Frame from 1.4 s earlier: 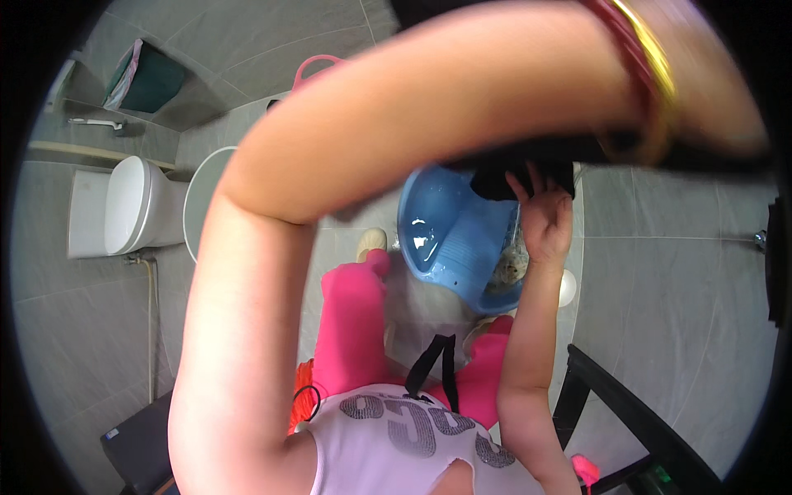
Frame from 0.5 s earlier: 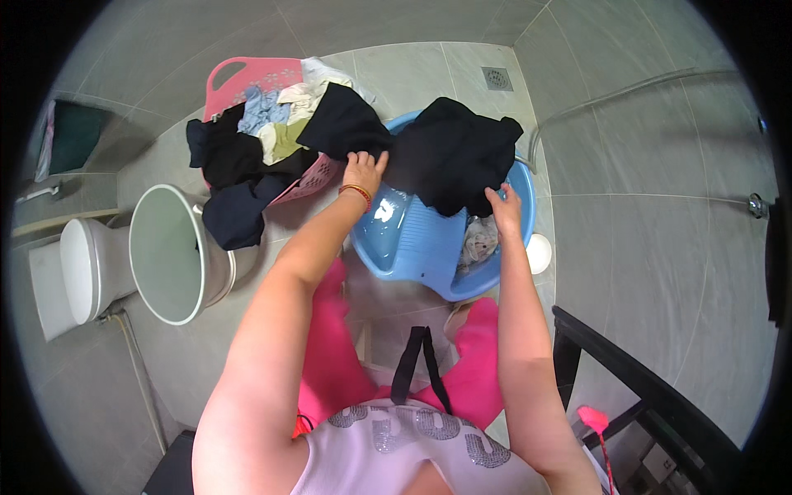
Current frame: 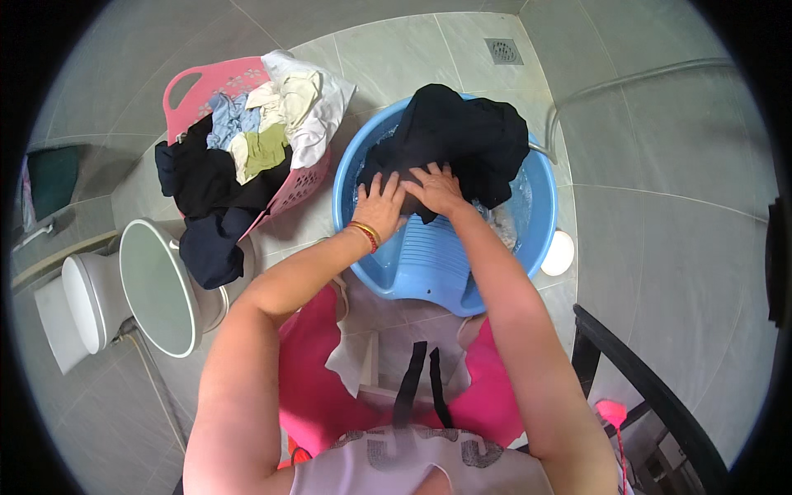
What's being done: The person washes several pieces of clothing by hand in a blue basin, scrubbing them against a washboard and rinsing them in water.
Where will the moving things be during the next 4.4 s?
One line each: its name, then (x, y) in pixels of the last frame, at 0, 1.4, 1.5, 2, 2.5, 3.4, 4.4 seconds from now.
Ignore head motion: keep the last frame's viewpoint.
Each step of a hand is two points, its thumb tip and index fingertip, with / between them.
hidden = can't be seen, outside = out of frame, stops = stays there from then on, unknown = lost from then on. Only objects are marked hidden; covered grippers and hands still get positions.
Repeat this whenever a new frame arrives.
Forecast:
black garment: (452, 146) (428, 151) (429, 154) (431, 156) (417, 165) (425, 164) (424, 189)
left hand: (400, 219)/(402, 188) (414, 191)/(410, 151) (416, 191)/(409, 157) (412, 184)/(403, 164) (378, 203)/(380, 196) (426, 166)/(412, 142) (422, 266)/(434, 246)
right hand: (407, 185)/(417, 167) (424, 167)/(436, 132) (418, 175)/(428, 143) (416, 167)/(439, 158) (444, 187)/(446, 180) (424, 153)/(442, 128) (433, 210)/(454, 181)

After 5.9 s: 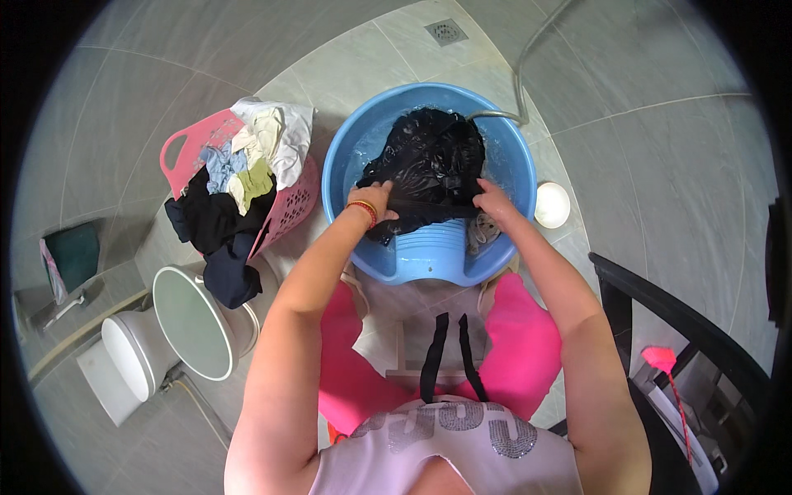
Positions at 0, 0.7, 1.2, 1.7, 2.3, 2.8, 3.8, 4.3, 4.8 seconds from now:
black garment: (427, 167) (429, 164) (409, 119) (383, 187) (389, 143) (415, 158) (420, 161) (408, 179) (411, 172)
left hand: (393, 217)/(387, 186) (382, 158)/(381, 149) (419, 65)/outside (340, 247)/(334, 219) (328, 216)/(327, 191) (405, 192)/(387, 174) (406, 159)/(403, 138) (436, 251)/(429, 210) (441, 212)/(445, 185)
right hand: (471, 199)/(474, 183) (474, 189)/(470, 180) (429, 58)/(410, 25) (429, 188)/(394, 187) (358, 162)/(363, 152) (402, 210)/(409, 196) unknown

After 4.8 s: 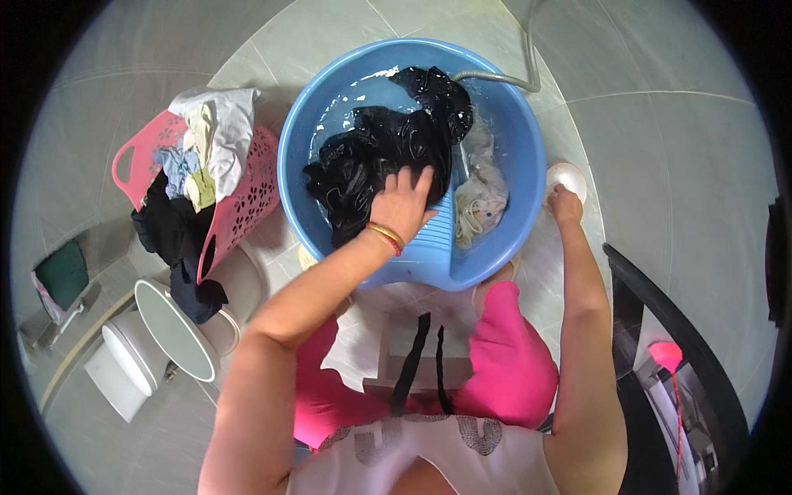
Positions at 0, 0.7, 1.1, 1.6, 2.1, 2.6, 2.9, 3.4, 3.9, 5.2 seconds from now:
black garment: (384, 151) (384, 160) (393, 192) (388, 201) (388, 213) (383, 210) (389, 186) (382, 207) (367, 179) (370, 188)
left hand: (423, 199)/(427, 166) (401, 220)/(403, 203) (392, 287)/(402, 272) (405, 293)/(411, 289) (408, 300)/(410, 296) (359, 223)/(366, 217) (412, 200)/(404, 174) (405, 226)/(404, 208) (402, 199)/(397, 186) (409, 210)/(404, 196)
right hand: (553, 194)/(556, 188) (552, 184)/(552, 182) (570, 180)/(572, 180) (431, 228)/(430, 224) (395, 197)/(399, 192) (437, 185)/(438, 182) (425, 178)/(430, 174) (414, 213)/(414, 203) (409, 185)/(410, 180) (417, 192)/(421, 191)

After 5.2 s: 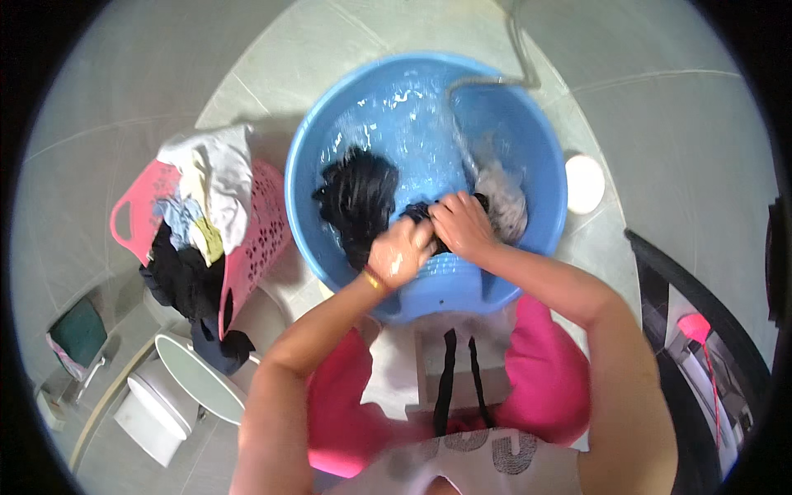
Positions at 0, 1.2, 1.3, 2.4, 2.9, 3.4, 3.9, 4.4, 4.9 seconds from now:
black garment: (386, 210) (384, 197) (384, 203) (388, 191) (380, 231) (400, 204) (415, 220) (429, 220) (441, 219)
left hand: (430, 228)/(423, 214) (424, 212)/(417, 188) (424, 227)/(417, 200) (437, 212)/(428, 189) (433, 265)/(426, 256) (380, 244)/(372, 211) (385, 260)/(384, 208) (385, 270)/(382, 249) (405, 263)/(404, 240)
right hand: (435, 208)/(439, 206) (427, 216)/(427, 191) (425, 230)/(425, 205) (439, 200)/(438, 186) (439, 250)/(445, 242) (481, 183)/(476, 150) (522, 228)/(510, 212) (585, 173)/(580, 167) (574, 171)/(571, 170)

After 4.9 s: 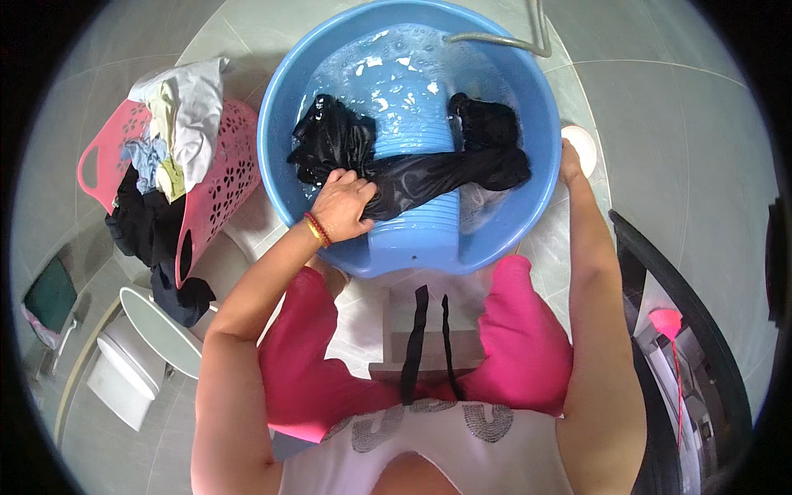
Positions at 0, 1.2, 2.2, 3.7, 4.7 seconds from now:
black garment: (408, 176) (386, 180) (400, 179) (401, 114) (397, 134)
left hand: (368, 219)/(368, 195) (363, 187)/(355, 165) (391, 184)/(389, 177) (385, 134)/(379, 94) (378, 96)/(357, 70)
right hand: (549, 143)/(547, 142) (413, 172)/(418, 153) (409, 182)/(411, 180) (438, 92)/(443, 85) (407, 89)/(420, 64)

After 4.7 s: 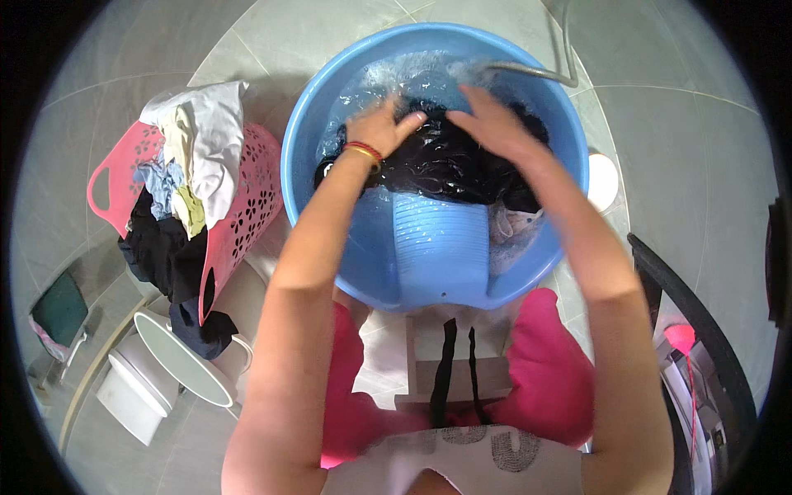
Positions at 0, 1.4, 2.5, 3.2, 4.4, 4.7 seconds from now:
black garment: (439, 161) (445, 193) (478, 191) (492, 194) (480, 193) (477, 192)
left hand: (421, 119)/(398, 90) (411, 251)/(400, 239) (402, 257)/(382, 214) (419, 243)/(418, 223) (429, 219)/(416, 182) (429, 211)/(420, 186)
right hand: (452, 115)/(464, 87) (537, 206)/(518, 189) (604, 191)/(600, 184) (586, 169)/(583, 177) (453, 211)/(445, 193) (449, 200)/(441, 186)

